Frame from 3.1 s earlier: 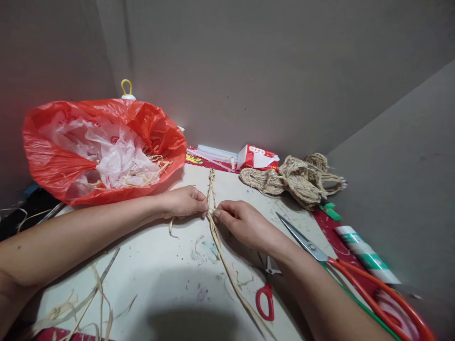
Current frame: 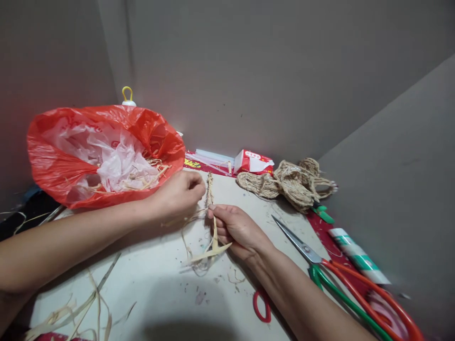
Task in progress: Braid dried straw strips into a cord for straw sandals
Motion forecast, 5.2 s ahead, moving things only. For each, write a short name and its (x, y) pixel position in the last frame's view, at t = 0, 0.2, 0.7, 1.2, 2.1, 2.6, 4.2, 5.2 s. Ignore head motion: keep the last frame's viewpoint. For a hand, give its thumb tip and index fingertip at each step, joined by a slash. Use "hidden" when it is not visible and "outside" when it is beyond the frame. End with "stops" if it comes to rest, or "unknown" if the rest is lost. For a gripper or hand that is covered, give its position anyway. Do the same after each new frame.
left hand: (207, 194)/(207, 201) (210, 210)/(211, 217) (210, 209)/(208, 221) (213, 213)/(204, 220) (215, 207)/(207, 216) (218, 211)/(211, 221) (232, 30)/(225, 55) (202, 131)/(200, 135)
right hand: (207, 206)/(214, 219) (206, 205)/(213, 219) (206, 213)/(209, 223) (213, 217)/(217, 227) (188, 323)/(201, 324) (206, 203)/(213, 220) (209, 207)/(223, 225) (208, 210)/(223, 225)

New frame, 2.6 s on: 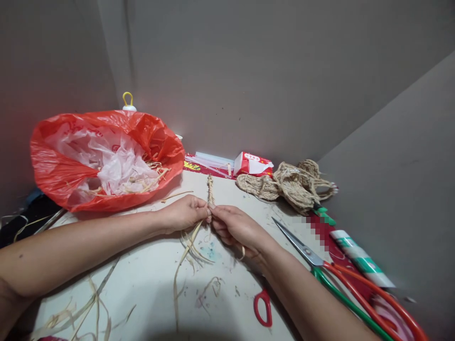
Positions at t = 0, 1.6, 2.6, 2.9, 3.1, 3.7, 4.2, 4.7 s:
long dried straw strip: hidden hidden hidden hidden (11, 270) (3, 281) (48, 276) (155, 275)
left hand: (216, 213)/(210, 223) (225, 40)/(219, 63) (200, 135)/(199, 138) unknown
right hand: (205, 206)/(212, 222) (208, 210)/(223, 227) (207, 212)/(222, 227) (205, 211)/(222, 227) (205, 212)/(222, 229) (204, 214)/(221, 229) (206, 212)/(222, 228) (208, 209)/(223, 224)

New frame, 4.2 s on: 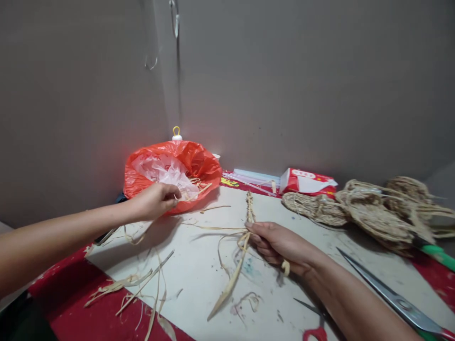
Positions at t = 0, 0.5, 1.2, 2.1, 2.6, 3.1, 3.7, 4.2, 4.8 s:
long dried straw strip: (136, 239) (197, 253) (203, 234) (224, 244) (280, 270) (277, 264) (273, 259) (271, 247) (265, 250)
left hand: (177, 204)/(178, 206) (242, 224)/(238, 223) (243, 226)/(246, 225) (250, 227)/(250, 226) (251, 235)/(250, 223) (248, 231)/(246, 237) (245, 228)/(248, 236) (250, 226)/(245, 230) (250, 226)/(246, 233)
right hand: (242, 222)/(260, 241) (244, 219)/(261, 237) (245, 217)/(259, 236) (238, 216)/(251, 239) stops

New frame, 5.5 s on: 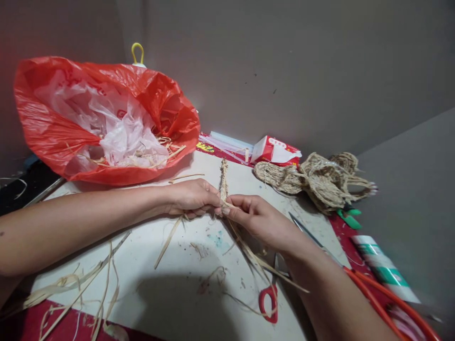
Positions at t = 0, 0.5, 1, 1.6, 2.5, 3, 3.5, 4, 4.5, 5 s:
braided straw cord: (223, 194) (224, 194) (224, 197) (220, 197) (218, 192) (217, 194) (214, 193) (219, 194) stops
left hand: (226, 207)/(220, 211) (225, 207)/(219, 214) (226, 207)/(211, 208) (231, 208)/(219, 212) (211, 208)/(212, 216) (215, 220)/(219, 219) (209, 192)/(209, 199) (218, 201)/(218, 214) (223, 207)/(216, 217) (223, 212)/(218, 217)
right hand: (217, 210)/(222, 219) (222, 206)/(233, 223) (215, 221)/(214, 229) (216, 224)/(229, 247) (213, 200)/(221, 217) (208, 200)/(217, 221) unknown

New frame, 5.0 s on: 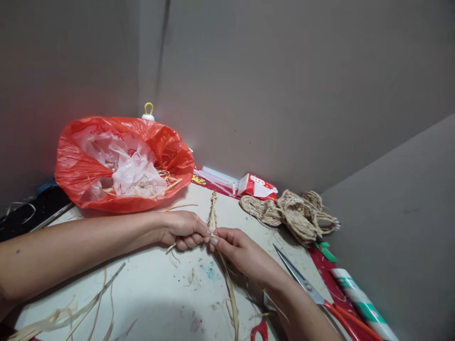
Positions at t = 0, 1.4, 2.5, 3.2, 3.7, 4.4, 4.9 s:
left hand: (216, 241)/(212, 246) (220, 237)/(208, 239) (207, 233)/(200, 243) (215, 273)/(201, 282) (213, 238)/(213, 246) (219, 240)/(210, 248) (212, 241)/(207, 250)
right hand: (208, 238)/(212, 251) (203, 307)/(217, 329) (209, 232)/(221, 251) (210, 231)/(214, 245) (210, 232)/(213, 247) (208, 242)/(211, 255) (214, 245)/(221, 260)

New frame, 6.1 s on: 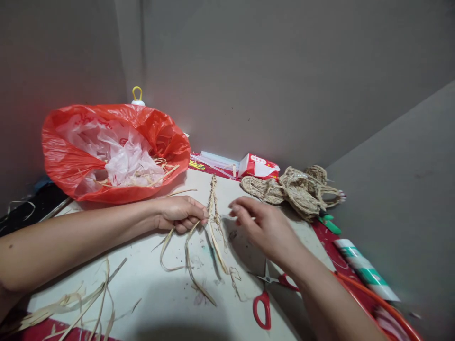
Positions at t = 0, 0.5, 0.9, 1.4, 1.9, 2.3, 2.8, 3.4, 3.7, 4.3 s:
left hand: (214, 220)/(205, 222) (217, 220)/(207, 223) (218, 219)/(208, 224) (210, 217)/(202, 227) (198, 247)/(203, 245) (210, 210)/(204, 223) (207, 221)/(204, 233) (216, 224)/(204, 231) (210, 225)/(201, 232) (217, 226)/(208, 233)
right hand: (236, 208)/(230, 214) (244, 197)/(244, 213) (206, 211)/(212, 229) (209, 214)/(217, 232) (205, 217)/(220, 237) (204, 218)/(212, 232) (206, 224)/(210, 236) (210, 226)/(213, 240) (214, 228)/(223, 244) (208, 247)/(202, 249)

